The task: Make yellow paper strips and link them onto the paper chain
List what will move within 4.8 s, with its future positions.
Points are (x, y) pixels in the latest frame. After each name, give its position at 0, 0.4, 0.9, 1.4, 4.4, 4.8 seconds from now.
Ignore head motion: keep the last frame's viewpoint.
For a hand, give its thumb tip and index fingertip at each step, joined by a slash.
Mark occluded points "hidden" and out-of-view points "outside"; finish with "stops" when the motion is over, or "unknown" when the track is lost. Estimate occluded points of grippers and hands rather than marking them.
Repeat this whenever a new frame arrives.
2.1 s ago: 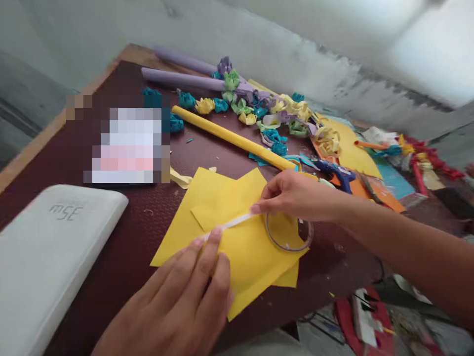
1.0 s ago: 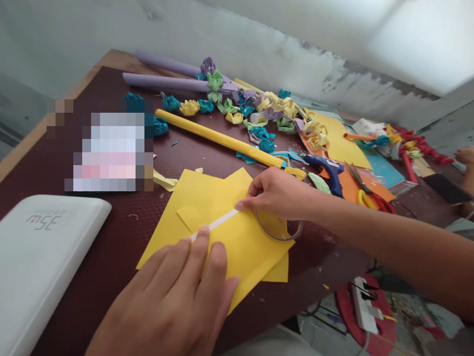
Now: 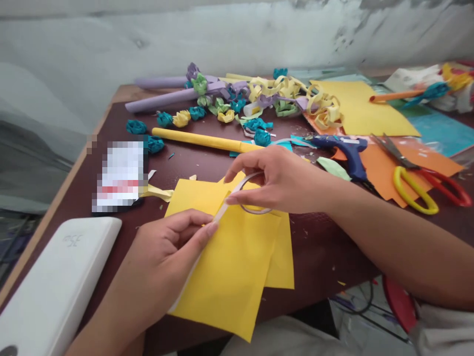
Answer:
small yellow paper sheet: (226, 267) (228, 270) (229, 278) (229, 276) (240, 250) (237, 251)
thin roll of double-sided tape: (256, 193) (255, 192) (250, 194) (254, 186) (240, 163) (232, 177)
white tape backing strip: (200, 252) (197, 261) (196, 273) hidden (228, 218) (228, 218)
left hand: (224, 231)/(222, 230) (224, 237)/(222, 224) (234, 230)/(231, 212) (233, 223)/(227, 213) (201, 301)/(220, 296) (202, 299)/(219, 298)
right hand: (226, 201)/(229, 185) (231, 197)/(234, 196) (229, 205)/(229, 202) (236, 201)/(233, 200) (232, 182)/(213, 155) (217, 191)/(219, 134)

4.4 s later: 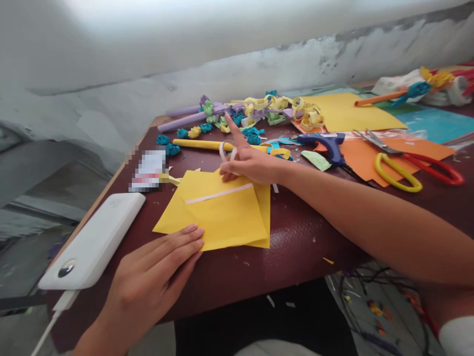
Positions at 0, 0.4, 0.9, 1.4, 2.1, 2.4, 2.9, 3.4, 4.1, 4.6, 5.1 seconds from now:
small yellow paper sheet: (226, 218) (224, 218) (221, 217) (218, 216) (225, 226) (221, 227) (229, 232) (223, 213) (239, 225) (238, 229) (241, 231)
thin roll of double-sided tape: (228, 152) (221, 162) (219, 173) stops
white tape backing strip: (219, 194) (219, 194) (219, 194) (219, 194) (219, 194) (212, 203) (209, 197) (205, 189) (211, 188) hidden hidden
left hand: (192, 253)/(206, 246) (194, 252)/(205, 247) (195, 249)/(205, 242) (189, 240)/(195, 242) (183, 269)/(207, 275) (203, 279)/(211, 276) (217, 204)/(208, 207) (195, 206)/(192, 208) (212, 191)/(211, 190) (217, 199)/(218, 198) (219, 203)/(221, 193)
right hand: (221, 165)/(209, 148) (207, 168)/(212, 132) (230, 267)/(237, 249) (229, 235)/(240, 240) (239, 205)/(239, 179) (225, 202)/(227, 192) (219, 206)/(221, 206) (222, 173)/(224, 174) (222, 190)/(221, 192) (218, 199)/(216, 204) (217, 197)/(220, 199)

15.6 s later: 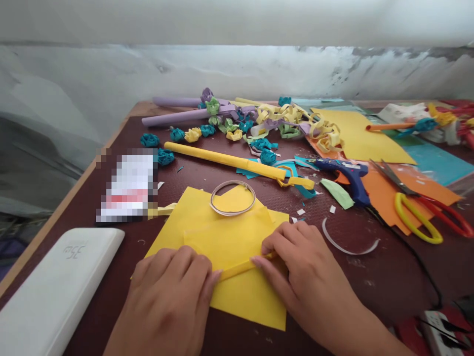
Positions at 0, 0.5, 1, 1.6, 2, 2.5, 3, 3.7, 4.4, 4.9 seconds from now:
left hand: (209, 275)/(208, 286) (206, 279)/(212, 246) (204, 294)/(219, 279) (206, 265)/(196, 268) (218, 313)/(229, 270) (222, 274)/(226, 269) (216, 270)/(210, 281) (193, 296)/(222, 269) (214, 283)/(220, 272) (203, 276)/(208, 273)
right hand: (259, 255)/(267, 263) (270, 252)/(278, 258) (270, 268)/(258, 273) (256, 244)/(266, 252) (263, 241)/(268, 243) (253, 251)/(253, 255) (253, 246)/(262, 254) (275, 240)/(275, 239) (249, 262)/(252, 264) (248, 260)/(251, 263)

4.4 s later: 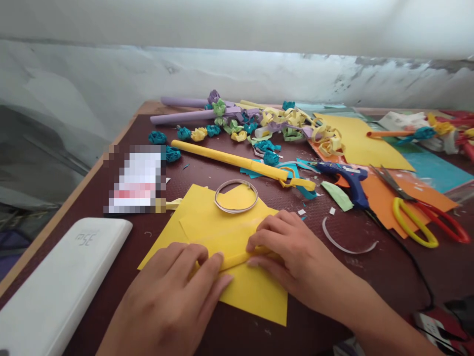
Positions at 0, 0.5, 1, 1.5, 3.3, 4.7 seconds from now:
small yellow paper sheet: (231, 250) (231, 252) (232, 251) (235, 247) (230, 247) (292, 266)
left hand: (217, 275)/(223, 265) (206, 268)/(211, 266) (214, 261)/(211, 276) (200, 272)/(217, 258) (204, 252)/(189, 258) (293, 315)/(262, 286)
right hand: (251, 257)/(253, 258) (250, 255)/(253, 257) (251, 239)/(255, 247) (259, 233)/(263, 237) (258, 236)/(270, 243) (305, 287)/(275, 260)

